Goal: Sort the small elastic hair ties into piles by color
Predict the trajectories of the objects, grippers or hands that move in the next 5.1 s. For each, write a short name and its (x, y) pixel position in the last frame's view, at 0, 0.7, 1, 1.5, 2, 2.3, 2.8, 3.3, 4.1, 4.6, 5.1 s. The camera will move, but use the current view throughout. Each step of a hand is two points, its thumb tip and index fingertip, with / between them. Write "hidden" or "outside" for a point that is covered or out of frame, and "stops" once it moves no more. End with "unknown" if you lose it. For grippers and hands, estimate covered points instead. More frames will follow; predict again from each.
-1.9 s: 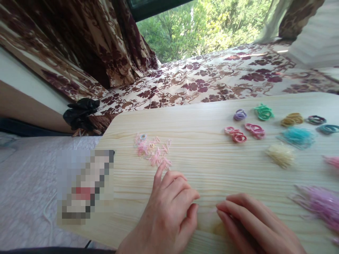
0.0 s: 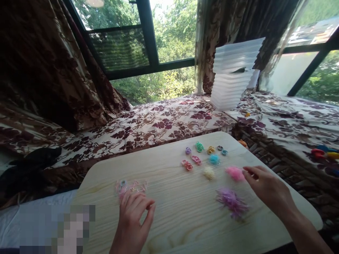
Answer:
small pink elastic hair tie: hidden (145, 203) (147, 204) (146, 203) (147, 205) (149, 208) (152, 206) (177, 205) (242, 172) hidden hidden
left hand: (151, 204)/(154, 203) (137, 215)/(146, 204) (142, 217)/(152, 202) (142, 208)/(147, 205) (144, 208)/(147, 212) (146, 211)/(149, 215) (147, 209)/(151, 215) (150, 207)/(156, 207) (161, 212)/(167, 208) (146, 207)/(153, 204) (132, 212)/(140, 205)
right hand: (244, 170)/(242, 170) (157, 209)/(154, 214) (158, 209)/(154, 213) (159, 209)/(156, 214) (160, 208)/(157, 213) (159, 209)/(156, 210) (161, 207)/(159, 215) (176, 202)/(182, 218) (242, 171)/(241, 172) (221, 188)/(218, 182) (155, 203)/(148, 204)

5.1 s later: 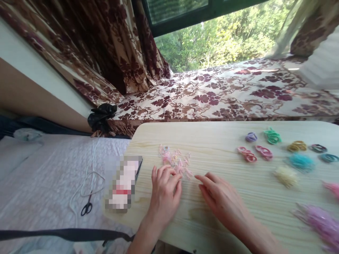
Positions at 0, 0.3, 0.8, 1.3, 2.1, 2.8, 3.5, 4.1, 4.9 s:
small pink elastic hair tie: (190, 174) (190, 172) (194, 173) (196, 178) (198, 185) (198, 184) (195, 186) (197, 186) (231, 196)
left hand: (177, 180)/(185, 177) (178, 180)/(185, 176) (184, 179)/(192, 174) (186, 180)/(194, 175) (184, 183)/(193, 178) (192, 180)/(200, 179) (190, 183)/(194, 186) (192, 188)/(197, 192) (195, 185)/(204, 184)
right hand: (203, 183)/(193, 180) (202, 183)/(192, 178) (207, 184)/(198, 179) (208, 187)/(201, 185) (210, 195)/(198, 189) (209, 189)/(204, 192) (210, 190)/(205, 194) (211, 191)/(202, 186) (233, 195)/(228, 203)

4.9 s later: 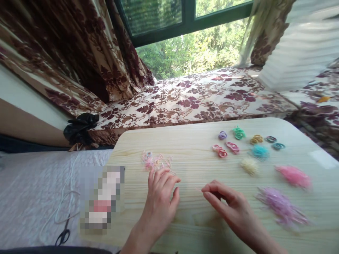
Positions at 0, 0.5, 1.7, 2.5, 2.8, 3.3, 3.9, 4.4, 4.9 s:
small pink elastic hair tie: (203, 190) (327, 186) hidden hidden hidden hidden hidden hidden hidden
small pale yellow elastic hair tie: hidden hidden hidden (173, 163) (171, 160) (180, 163) (194, 174) (196, 177) (200, 179)
left hand: (174, 185)/(182, 183) (187, 191)/(197, 186) (158, 182)/(168, 175) (155, 176)/(163, 172) (155, 177)/(163, 172) (154, 177)/(162, 172) (162, 180)/(169, 176) (173, 181)/(180, 178) (183, 177)/(184, 179)
right hand: (204, 189)/(202, 198) (327, 185)/(316, 184) (181, 174)/(173, 173) (176, 164)/(174, 166) (173, 162)/(172, 164) (181, 162)/(182, 170) (193, 172)/(196, 181) (199, 177)/(197, 180) (203, 177)/(203, 186)

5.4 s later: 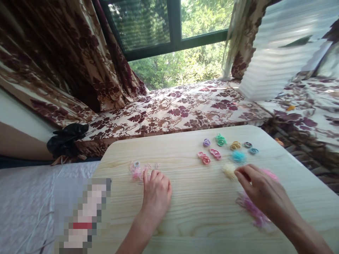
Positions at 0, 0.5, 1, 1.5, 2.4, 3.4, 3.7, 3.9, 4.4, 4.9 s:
small pale yellow elastic hair tie: (170, 181) (183, 186) (191, 192) (236, 167) hidden hidden hidden hidden hidden hidden
small pink elastic hair tie: hidden hidden hidden hidden (154, 188) (154, 188) (157, 185) (158, 191) (165, 190) (164, 190)
left hand: (166, 181)/(169, 187) (177, 187)/(182, 194) (184, 192)/(188, 201) (170, 190)/(177, 188) (132, 192)/(136, 191) (145, 193)/(152, 191) (150, 195)/(157, 185) (154, 200)/(161, 189) (157, 197)/(163, 188) (150, 199)/(157, 195)
right hand: (234, 171)/(235, 177) (218, 181)/(215, 183) (197, 191)/(194, 197) (238, 167)/(236, 170) (177, 198)/(178, 199) (176, 195)/(178, 200) (177, 194)/(178, 200) (177, 194)/(177, 199) (177, 193)/(177, 200) (172, 188)/(171, 193)

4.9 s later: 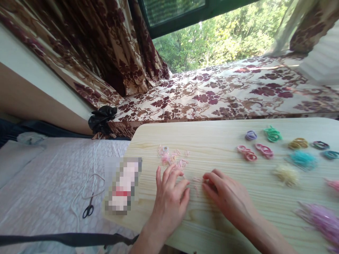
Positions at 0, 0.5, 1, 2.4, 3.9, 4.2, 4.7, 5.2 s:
small pink elastic hair tie: (197, 180) (199, 180) (207, 189) (231, 194) hidden hidden hidden hidden
small pink elastic hair tie: (195, 188) (195, 188) (195, 188) (195, 188) (195, 188) (197, 191) (199, 189) (211, 198)
left hand: (184, 187)/(192, 184) (182, 185)/(189, 182) (196, 185)/(204, 184) (204, 189)/(210, 195) (190, 184)/(196, 186) (193, 186)/(197, 190) (195, 188)/(198, 195) (205, 194)/(210, 203)
right hand: (207, 180)/(205, 185) (202, 176)/(203, 185) (206, 189)/(212, 203) (232, 191)/(230, 204) (260, 208)/(254, 197) (229, 205)/(219, 204) (227, 204)/(220, 204) (230, 207)/(222, 200)

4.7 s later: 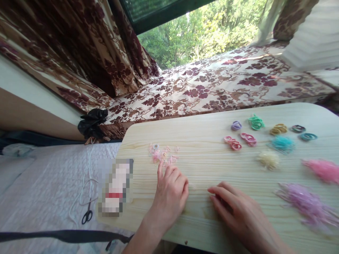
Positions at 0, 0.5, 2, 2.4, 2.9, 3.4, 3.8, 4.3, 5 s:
small pink elastic hair tie: (188, 182) (199, 189) outside outside hidden hidden hidden hidden hidden
left hand: (184, 181)/(188, 187) (192, 186)/(197, 194) (188, 182)/(193, 180) (186, 182)/(190, 180) (170, 180)/(174, 183) (167, 177)/(175, 169) (163, 172)/(167, 170) (166, 167)/(167, 170) (164, 167)/(168, 170)
right hand: (213, 192)/(207, 194) (215, 195)/(207, 190) outside outside (209, 185)/(205, 185) (200, 185)/(198, 185) stops

